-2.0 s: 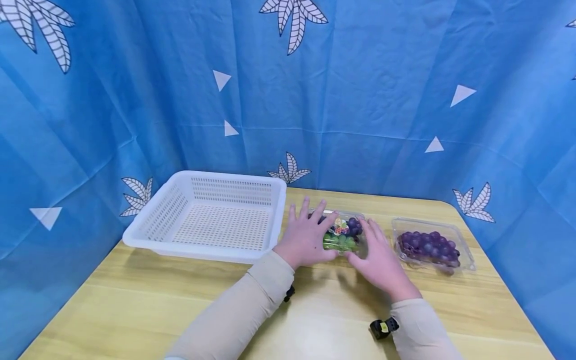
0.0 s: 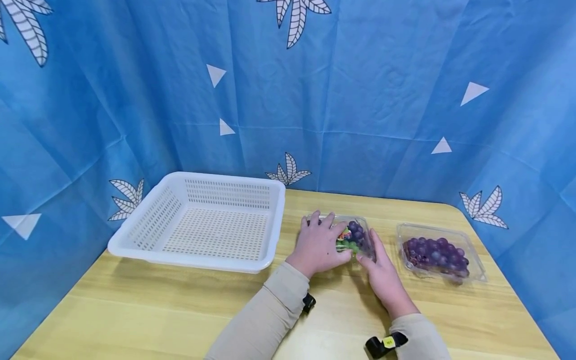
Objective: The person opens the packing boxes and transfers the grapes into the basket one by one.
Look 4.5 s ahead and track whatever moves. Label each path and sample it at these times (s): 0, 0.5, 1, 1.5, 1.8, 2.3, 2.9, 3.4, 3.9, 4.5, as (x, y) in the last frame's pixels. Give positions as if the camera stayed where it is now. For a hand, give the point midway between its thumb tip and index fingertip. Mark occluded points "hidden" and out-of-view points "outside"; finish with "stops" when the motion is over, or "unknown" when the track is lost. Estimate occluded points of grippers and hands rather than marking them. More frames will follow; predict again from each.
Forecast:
clear plastic clamshell box with sticker: (340, 238) (344, 241) (343, 241) (344, 240) (343, 239) (343, 239) (342, 240) (342, 240) (342, 235) (342, 226)
left hand: (347, 236) (344, 232) (345, 237) (341, 240) (340, 239) (333, 241) (332, 236) (333, 231) (324, 208) (326, 203)

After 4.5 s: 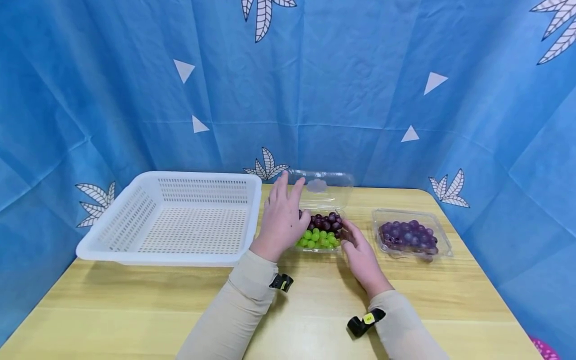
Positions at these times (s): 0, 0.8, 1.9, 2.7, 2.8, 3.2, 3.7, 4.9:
bunch of green grapes: (317, 239) (317, 239) (325, 241) (328, 236) (328, 238) (328, 236) (319, 208) (314, 207)
left hand: (302, 194) (314, 235) (312, 240) (318, 226) (319, 227) (318, 219) (309, 199) (311, 204)

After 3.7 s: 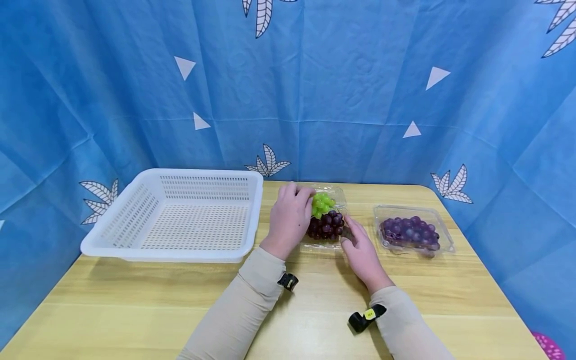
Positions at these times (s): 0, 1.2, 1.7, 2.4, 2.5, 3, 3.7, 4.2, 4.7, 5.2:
bunch of green grapes: (320, 205) (313, 203) (266, 156) (237, 156) (238, 157) (229, 180) (228, 209) (231, 229) stops
left hand: (310, 196) (311, 201) (262, 156) (233, 160) (235, 162) (237, 175) (234, 206) (235, 220) (240, 212) (242, 206)

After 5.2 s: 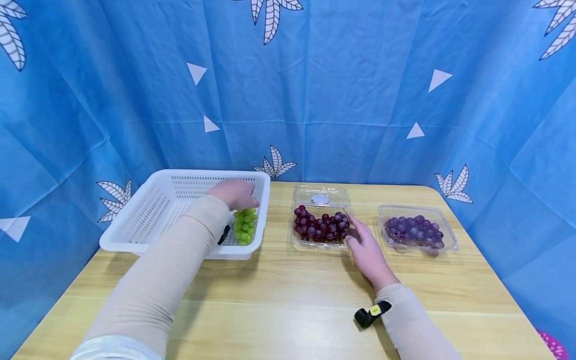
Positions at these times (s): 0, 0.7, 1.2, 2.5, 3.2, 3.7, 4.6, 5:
bunch of dark red grapes: (321, 226) (321, 226) (321, 226) (321, 226) (331, 227) stops
left hand: (251, 205) (264, 188) (284, 196) (319, 218) (325, 225) (326, 227) (329, 228) (332, 227)

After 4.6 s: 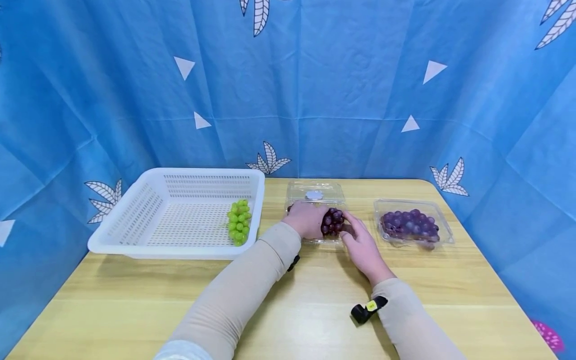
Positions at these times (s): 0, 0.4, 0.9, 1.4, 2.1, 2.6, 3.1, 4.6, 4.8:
bunch of dark red grapes: (329, 222) (329, 221) (330, 220) (330, 220) (328, 215) (331, 204) (337, 191) (235, 169) (228, 174)
left hand: (325, 224) (327, 224) (323, 221) (324, 221) (320, 217) (322, 206) (327, 191) (227, 156) (221, 158)

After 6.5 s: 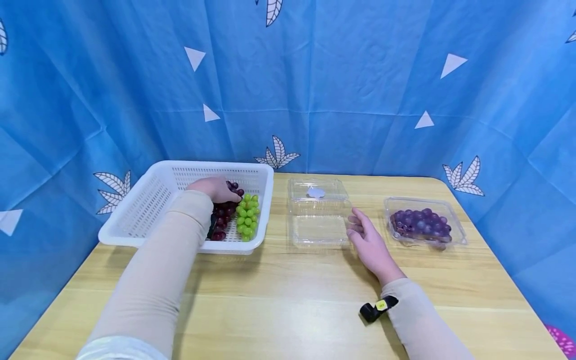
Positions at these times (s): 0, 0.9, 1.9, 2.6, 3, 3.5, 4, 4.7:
clear plastic clamshell box with sticker: (319, 214) (319, 214) (324, 215) (297, 208) stops
clear plastic box of purple grapes: (423, 223) (423, 223) (423, 224) (374, 226) stops
left hand: (229, 197) (239, 178) (339, 183) (374, 228) stops
right hand: (348, 219) (353, 214) (452, 201) (393, 208) (390, 215) unknown

